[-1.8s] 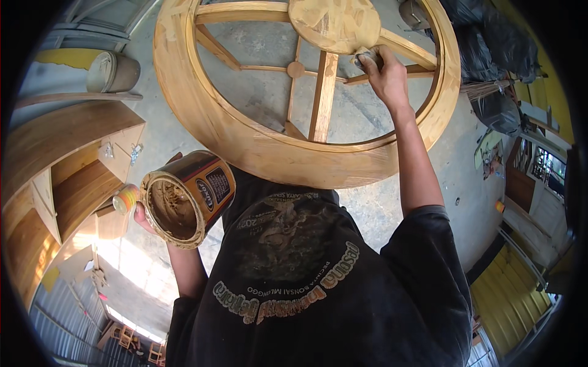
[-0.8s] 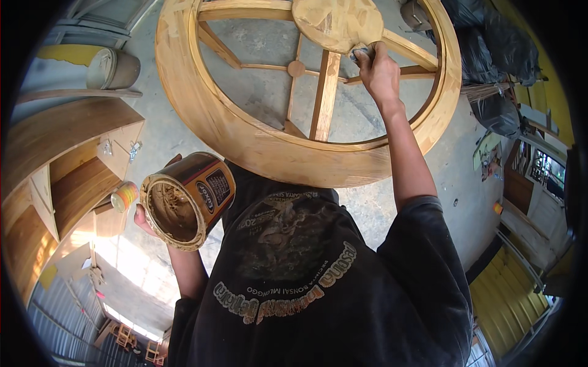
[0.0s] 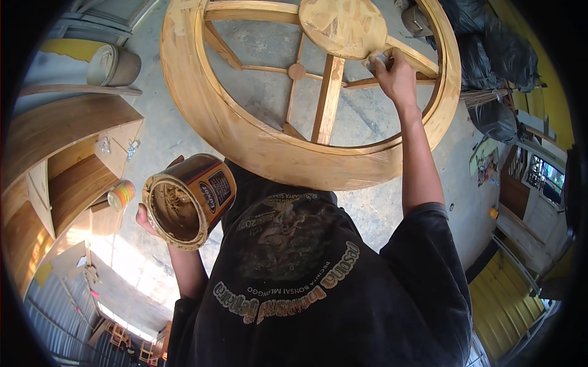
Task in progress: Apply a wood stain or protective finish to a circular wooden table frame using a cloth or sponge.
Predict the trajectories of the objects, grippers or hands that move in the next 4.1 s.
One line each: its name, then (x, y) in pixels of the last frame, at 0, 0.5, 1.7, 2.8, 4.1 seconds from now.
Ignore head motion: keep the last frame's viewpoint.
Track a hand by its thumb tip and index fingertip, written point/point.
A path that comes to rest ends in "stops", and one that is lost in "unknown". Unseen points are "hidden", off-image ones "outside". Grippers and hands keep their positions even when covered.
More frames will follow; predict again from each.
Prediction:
open can of brown wood filler: (188, 201) (184, 199) (121, 31) (115, 31) (103, 91)
small flat applicator: (376, 60) (380, 34) outside (325, 21) (357, 51)
left hand: (133, 206)/(165, 161) (127, 205)/(161, 157) (98, 0)/outside (95, 3)/(148, 1) (64, 76)/(115, 49)
right hand: (377, 57)/(390, 59) (379, 36)/(390, 30) outside (324, 23)/(333, 20) (354, 52)/(357, 60)

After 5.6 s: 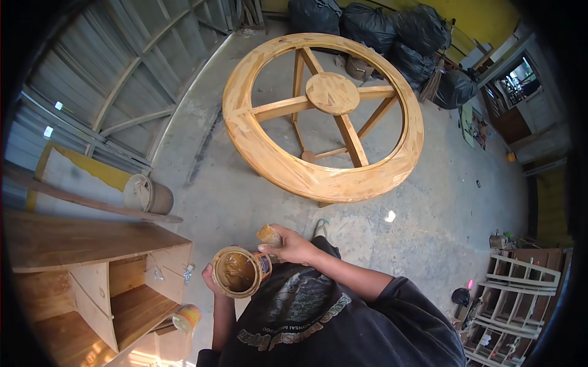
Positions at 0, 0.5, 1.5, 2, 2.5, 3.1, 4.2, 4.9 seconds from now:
open can of brown wood filler: (241, 271) (255, 282) (406, 269) (434, 247) (376, 227) (342, 191) (313, 157) (312, 160)
small flat applicator: (269, 237) (279, 250) (437, 271) (427, 244) (416, 220) (392, 170) (393, 160) (406, 153)
left hand: (205, 263)/(231, 246) (219, 271)/(248, 255) (400, 278)/(388, 255) (438, 260)/(417, 236) (358, 228)/(363, 214) (321, 174)/(335, 170) (297, 131)/(316, 143) (296, 134)/(314, 145)
right hand: (261, 246)/(264, 238) (271, 260)/(272, 254) (441, 271)/(442, 267) (433, 255)/(431, 252) (422, 218)/(418, 215) (398, 182)/(393, 171) (396, 171)/(394, 160) (409, 156)/(407, 152)

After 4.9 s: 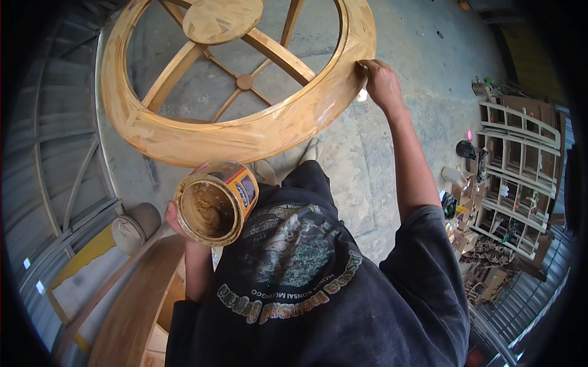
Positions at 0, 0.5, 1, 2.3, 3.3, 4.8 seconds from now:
open can of brown wood filler: (215, 204) (211, 200) (232, 204) (260, 168) (196, 196) (189, 191)
small flat applicator: (362, 65) (307, 128) (386, 93) (364, 93) (336, 86) (266, 155)
left hand: (165, 200)/(206, 164) (158, 197)/(202, 161) (175, 203)/(218, 158) (200, 164)/(237, 129) (146, 193)/(187, 158) (137, 196)/(169, 158)
right hand: (369, 70)/(363, 62) (311, 141)/(306, 126) (389, 101)/(388, 90) (375, 95)/(367, 84) (339, 90)/(336, 85) (282, 163)/(272, 156)

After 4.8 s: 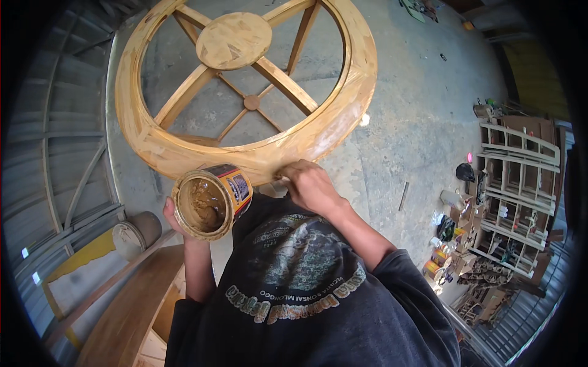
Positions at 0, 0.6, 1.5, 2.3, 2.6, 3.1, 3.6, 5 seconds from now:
open can of brown wood filler: (210, 201) (292, 165) (351, 137) (385, 129) (388, 122) (372, 129) (413, 99) outside
small flat applicator: (280, 175) (382, 65) (388, 59) (404, 33) (412, 43) (413, 46) (427, 124) outside
left hand: (162, 200)/(194, 170) (239, 161)/(269, 132) (318, 127)/(323, 109) (364, 117)/(358, 105) (363, 109)/(361, 96) (336, 117)/(347, 100) (391, 78)/(389, 76) outside
right hand: (294, 183)/(285, 176) (384, 75)/(381, 64) (397, 63)/(388, 56) (411, 34)/(403, 30) (418, 46)/(411, 41) (420, 50)/(412, 42) (427, 121)/(427, 125) outside

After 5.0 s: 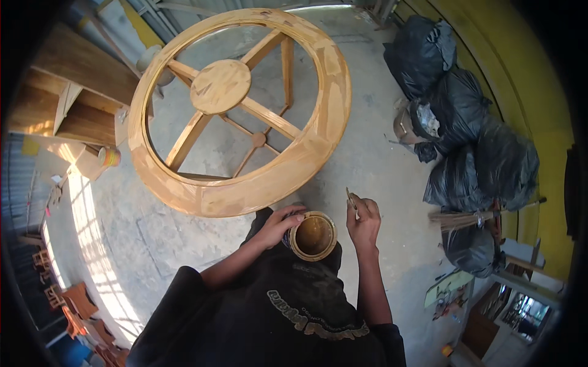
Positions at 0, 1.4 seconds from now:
open can of brown wood filler: (311, 236) (317, 253)
left hand: (299, 217)/(305, 209) (289, 279)/(264, 265)
right hand: (352, 203)/(355, 196) (327, 250)/(322, 234)

